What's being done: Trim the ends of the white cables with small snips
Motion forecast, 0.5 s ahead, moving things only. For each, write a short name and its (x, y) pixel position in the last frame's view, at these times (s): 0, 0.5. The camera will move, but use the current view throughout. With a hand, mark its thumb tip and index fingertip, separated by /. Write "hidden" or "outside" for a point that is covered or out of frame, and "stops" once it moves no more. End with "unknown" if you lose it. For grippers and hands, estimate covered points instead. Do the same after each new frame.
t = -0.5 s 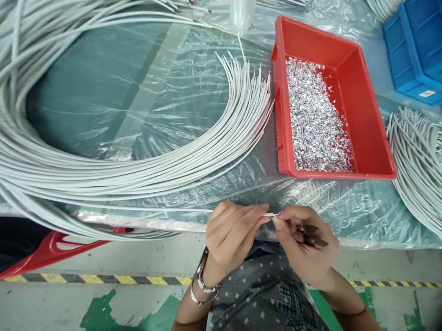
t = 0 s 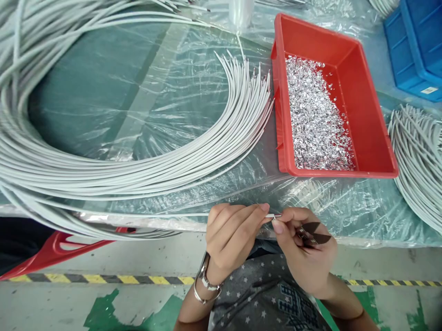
small dark snips: (311, 235) (420, 207)
left hand: (265, 216)/(267, 211) (256, 215)/(262, 209)
right hand: (276, 218)/(279, 224) (378, 167)/(375, 177)

